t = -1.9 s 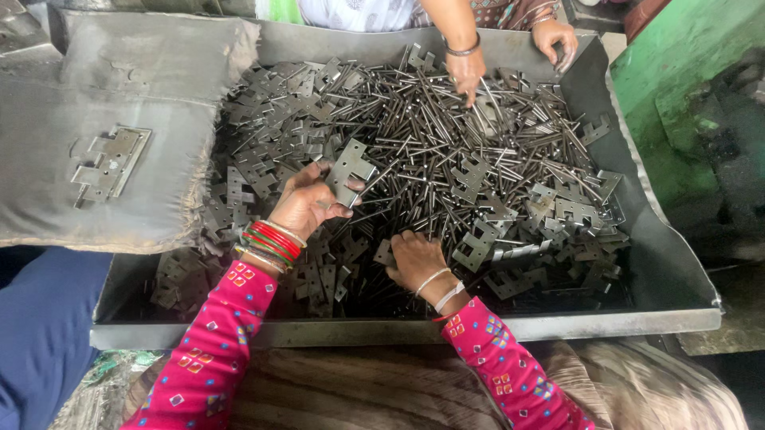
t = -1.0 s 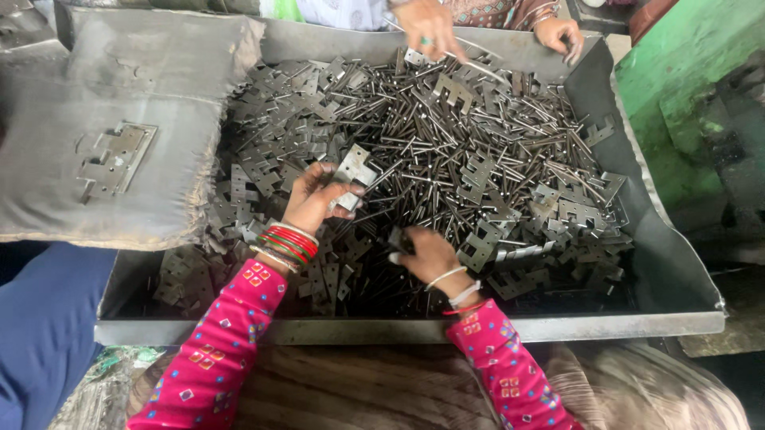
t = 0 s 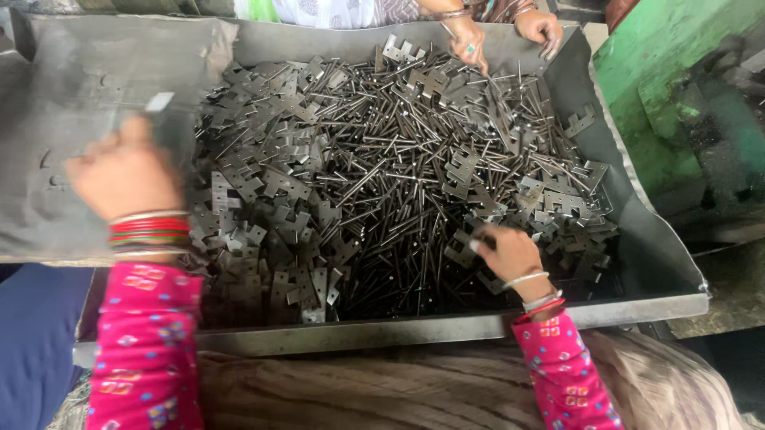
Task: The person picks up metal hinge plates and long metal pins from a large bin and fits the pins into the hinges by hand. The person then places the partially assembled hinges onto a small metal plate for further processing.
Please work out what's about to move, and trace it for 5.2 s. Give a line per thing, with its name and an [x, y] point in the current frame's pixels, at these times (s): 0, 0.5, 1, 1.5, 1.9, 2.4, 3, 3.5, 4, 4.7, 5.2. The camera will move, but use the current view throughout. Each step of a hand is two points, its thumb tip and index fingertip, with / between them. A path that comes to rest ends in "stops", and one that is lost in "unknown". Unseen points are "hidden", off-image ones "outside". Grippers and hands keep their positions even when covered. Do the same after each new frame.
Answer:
steel hinge leaf with two tabs: [146, 115] [88, 167] [88, 167] [88, 167] [88, 167] [88, 167] hidden hidden hidden hidden hidden
notched steel hinge leaf: [155, 107] [110, 158] [110, 158] [110, 158] [110, 158] [110, 158] hidden hidden hidden hidden hidden
steel hinge pin: [278, 206] [82, 170] [82, 170] [82, 170] hidden hidden hidden hidden hidden hidden hidden
notched steel hinge leaf: [466, 242] [476, 241] [580, 201] [455, 211] [511, 220] [340, 159] [111, 159] stops
steel hinge leaf with two tabs: hidden hidden hidden [361, 219] [327, 194] [328, 167] [88, 170] stops
notched steel hinge leaf: hidden hidden hidden hidden hidden hidden [501, 207] [497, 219] [512, 225] [473, 225] [44, 145]
steel hinge leaf with two tabs: hidden hidden hidden hidden hidden hidden hidden [291, 191] [342, 198] [361, 186] [34, 150]
steel hinge pin: hidden hidden hidden hidden hidden hidden hidden hidden [460, 245] [455, 234] [336, 216]
left hand: [139, 153]/[140, 150] [334, 212]/[327, 212] [364, 249]/[347, 223] [380, 230]/[372, 217] [318, 169]/[331, 170] [319, 198]/[329, 162] [274, 166]/[256, 161] [324, 215]/[309, 210] [334, 183]/[340, 176] [347, 193]/[355, 175] [21, 132]/outside
right hand: [476, 239]/[486, 231] [472, 263]/[475, 235] [573, 231]/[591, 199] [446, 217]/[461, 207] [522, 203]/[511, 208] [422, 233]/[433, 216] [511, 202]/[511, 190] [487, 214]/[479, 226] [487, 225]/[485, 217] [453, 235]/[450, 216] [506, 220]/[519, 211]

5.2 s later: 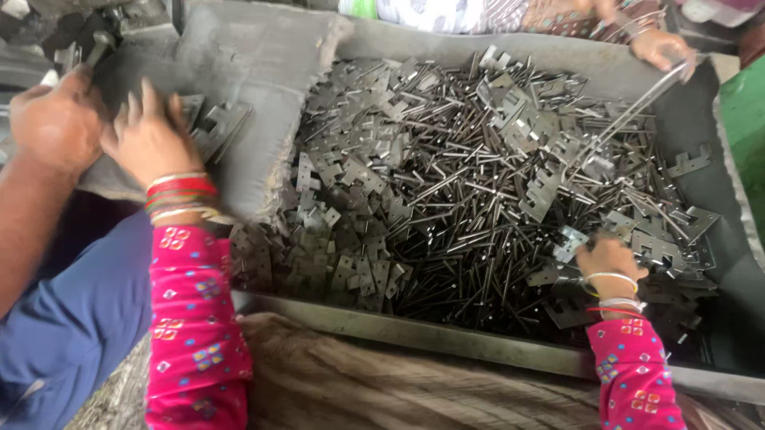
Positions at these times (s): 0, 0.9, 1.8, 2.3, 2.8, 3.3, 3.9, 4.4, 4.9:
steel hinge leaf with two tabs: [171, 119] [166, 138] [166, 138] [166, 138] [166, 138] [166, 138] [166, 138] hidden hidden
steel hinge pin: [410, 214] [167, 132] [167, 132] [167, 132] [167, 132] hidden hidden hidden hidden
notched steel hinge leaf: [574, 244] [644, 258] [567, 273] [497, 245] [348, 104] [133, 123] [202, 135] stops
steel hinge leaf with two tabs: hidden [386, 232] [419, 161] [473, 244] [332, 110] [259, 122] [157, 139] stops
notched steel hinge leaf: hidden hidden hidden [568, 277] [564, 274] [548, 273] [638, 268] [522, 264] [500, 258]
steel hinge leaf with two tabs: hidden hidden hidden hidden hidden hidden hidden [413, 205] [448, 215]
left hand: [168, 103]/[143, 82] [397, 275]/[397, 261] [408, 181]/[385, 138] [459, 266]/[466, 240] [317, 134]/[319, 126] [147, 103]/[106, 85] [394, 209]/[395, 202] [407, 221]/[409, 205] [421, 200]/[427, 192]
right hand: [578, 249]/[594, 242] [657, 257]/[648, 231] [579, 250]/[563, 247] [495, 257]/[486, 241] [569, 289]/[596, 286] [557, 270]/[579, 262] [683, 278]/[679, 270] [503, 268]/[514, 257] [505, 270]/[507, 254]

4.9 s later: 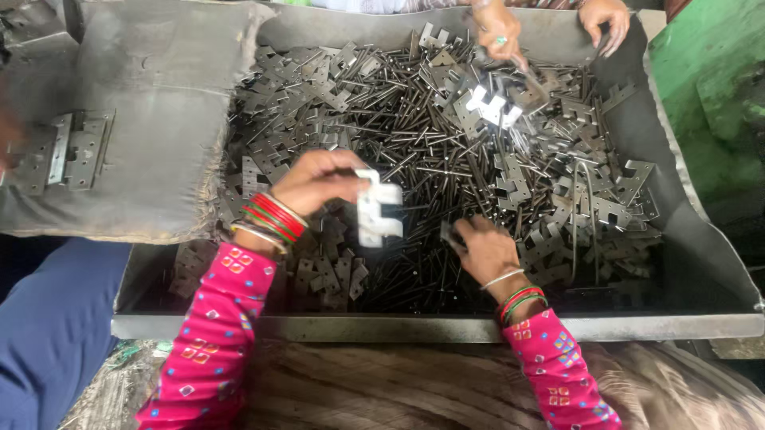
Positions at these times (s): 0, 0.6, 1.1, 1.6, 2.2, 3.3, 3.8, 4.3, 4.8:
notched steel hinge leaf: [453, 236] [451, 244] [286, 103] [15, 139] [15, 139] hidden hidden hidden hidden
steel hinge leaf with two tabs: [378, 208] [429, 228] [261, 117] outside outside hidden hidden hidden hidden
notched steel hinge leaf: hidden hidden hidden [487, 252] [506, 241] [436, 236] [207, 81] [133, 137] [133, 137]
steel hinge leaf with two tabs: hidden hidden hidden hidden [316, 189] [425, 225] [188, 94] [87, 140] [87, 140]
notched steel hinge leaf: hidden hidden hidden hidden hidden hidden [525, 241] [500, 219] [546, 246]
left hand: [364, 189]/[369, 180] [441, 238]/[416, 203] [273, 140]/[274, 123] [252, 130]/[235, 127] [338, 225]/[336, 220] [416, 251]/[420, 223] [197, 130]/[189, 100] [321, 205]/[309, 204] [368, 263]/[358, 252]
right hand: [461, 247]/[461, 231] [458, 231]/[444, 232] [484, 256]/[497, 242] [474, 263]/[482, 252] [485, 235]/[483, 233] [449, 242]/[440, 237] [513, 253]/[526, 240] [546, 221]/[538, 212] [552, 241]/[540, 217]

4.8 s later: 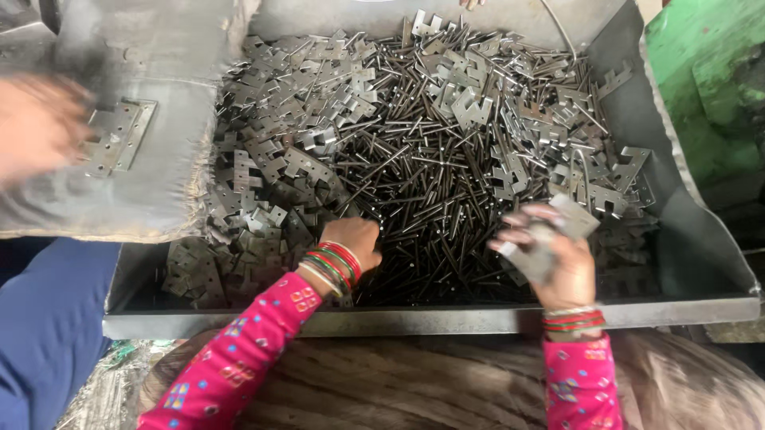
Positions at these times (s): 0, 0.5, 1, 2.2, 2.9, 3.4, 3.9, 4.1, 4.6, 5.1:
notched steel hinge leaf: [547, 236] [460, 231] [517, 237] [117, 127] [83, 111] hidden hidden hidden hidden hidden
steel hinge leaf with two tabs: hidden [352, 232] [319, 215] [108, 126] hidden hidden hidden hidden hidden hidden
notched steel hinge leaf: hidden hidden hidden [511, 184] [571, 185] [434, 242] [518, 223] [484, 235] [316, 135] [133, 137]
steel hinge leaf with two tabs: hidden hidden hidden hidden hidden [345, 218] [354, 213] [373, 210] [303, 141] [113, 145]
steel hinge pin: hidden hidden hidden hidden hidden [438, 246] [484, 239] [466, 239] [312, 194] [118, 137]
left hand: [368, 257]/[358, 246] [368, 203]/[364, 200] [348, 229]/[335, 226] [109, 138]/[106, 128] [354, 268]/[357, 257] [355, 257]/[347, 247] [354, 196]/[359, 181] [368, 187]/[369, 180] [297, 177]/[298, 150] [240, 150]/[218, 121]
right hand: [554, 231]/[542, 208] [452, 242]/[464, 235] [513, 220]/[497, 216] [497, 197]/[504, 180] [613, 199]/[616, 187] [436, 249]/[445, 245] [511, 214]/[499, 209] [483, 227]/[467, 220] [482, 255]/[493, 237] [527, 275]/[534, 247]

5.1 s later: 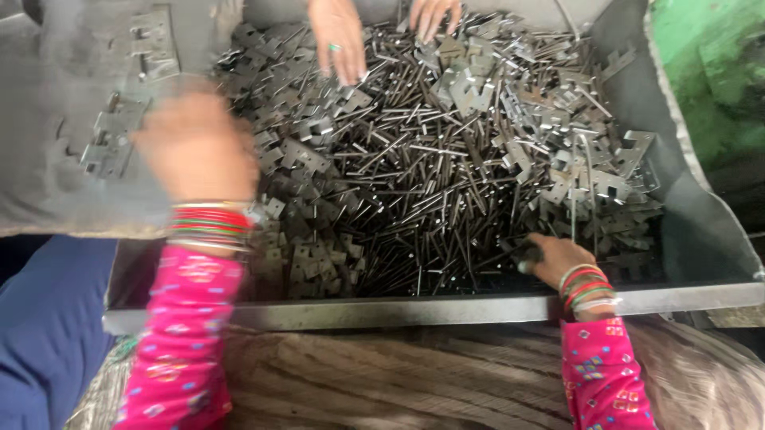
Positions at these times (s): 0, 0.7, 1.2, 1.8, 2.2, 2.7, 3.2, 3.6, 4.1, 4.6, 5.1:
notched steel hinge leaf: [526, 252] [597, 225] [461, 223] [495, 210] [477, 229] [345, 130] [35, 125] [40, 149] [40, 149] [40, 149] hidden
steel hinge leaf with two tabs: hidden [356, 215] [374, 182] [343, 170] [412, 208] [335, 140] [164, 150] [19, 159] [19, 159] [19, 159] hidden
notched steel hinge leaf: hidden hidden hidden hidden hidden hidden [512, 150] [510, 161] [575, 196] [440, 214] [472, 226]
steel hinge leaf with two tabs: hidden hidden hidden hidden hidden hidden hidden hidden [317, 204] [356, 188] [374, 203]
left hand: [229, 145]/[205, 116] [343, 225]/[336, 212] [346, 160]/[353, 171] [337, 168]/[340, 156] [423, 227]/[413, 201] [323, 165]/[325, 135] [29, 133]/[13, 115] [298, 179]/[295, 180] [314, 212]/[316, 204] [343, 187]/[336, 176] [373, 192]/[376, 194]
right hand: [525, 264]/[531, 236] [597, 226]/[585, 200] [471, 242]/[466, 220] [481, 224]/[485, 209] [481, 216]/[469, 216] [491, 169]/[503, 158] [499, 165]/[509, 159] [527, 167]/[525, 152] [589, 189]/[565, 170] [439, 222]/[446, 213] [468, 207]/[451, 207]

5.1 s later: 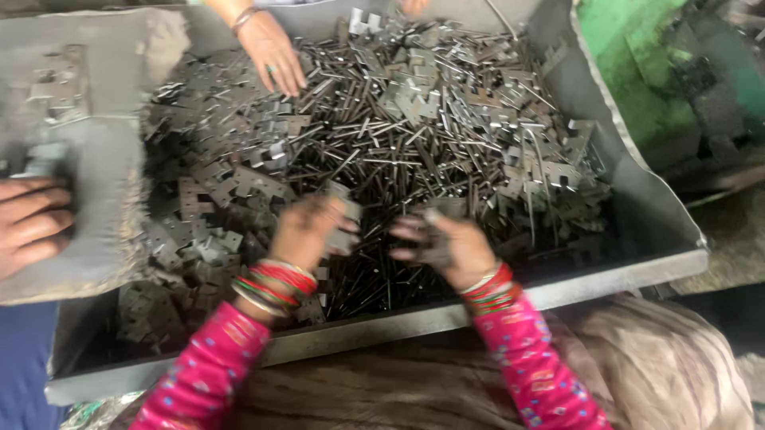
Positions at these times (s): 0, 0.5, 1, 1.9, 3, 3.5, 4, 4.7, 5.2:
notched steel hinge leaf: [440, 232] [237, 137] outside outside hidden hidden hidden hidden hidden
steel hinge leaf with two tabs: [339, 219] [226, 149] outside outside hidden hidden hidden hidden hidden
notched steel hinge leaf: hidden hidden [503, 194] [394, 254] [398, 243] [108, 140] [79, 159] [38, 161] hidden
steel hinge leaf with two tabs: hidden hidden hidden hidden [380, 231] [99, 146] [62, 168] hidden hidden
notched steel hinge leaf: hidden hidden hidden hidden hidden hidden [525, 218] [580, 220] [413, 247]
steel hinge leaf with two tabs: hidden hidden hidden hidden hidden hidden hidden [313, 225] [340, 218]
left hand: [339, 208]/[343, 210] [223, 182]/[220, 156] [197, 179]/[179, 167] [308, 252]/[303, 249] [364, 257]/[365, 230] [97, 204]/[91, 161] [71, 185]/[51, 170] [328, 268]/[335, 258] [326, 229]/[315, 217]
right hand: [435, 213]/[420, 215] [505, 200]/[509, 190] [491, 210]/[503, 194] [385, 269]/[398, 250] [401, 253]/[398, 235] [525, 214]/[534, 204] [524, 231]/[518, 217] [614, 182]/[560, 175] [418, 252]/[428, 244]

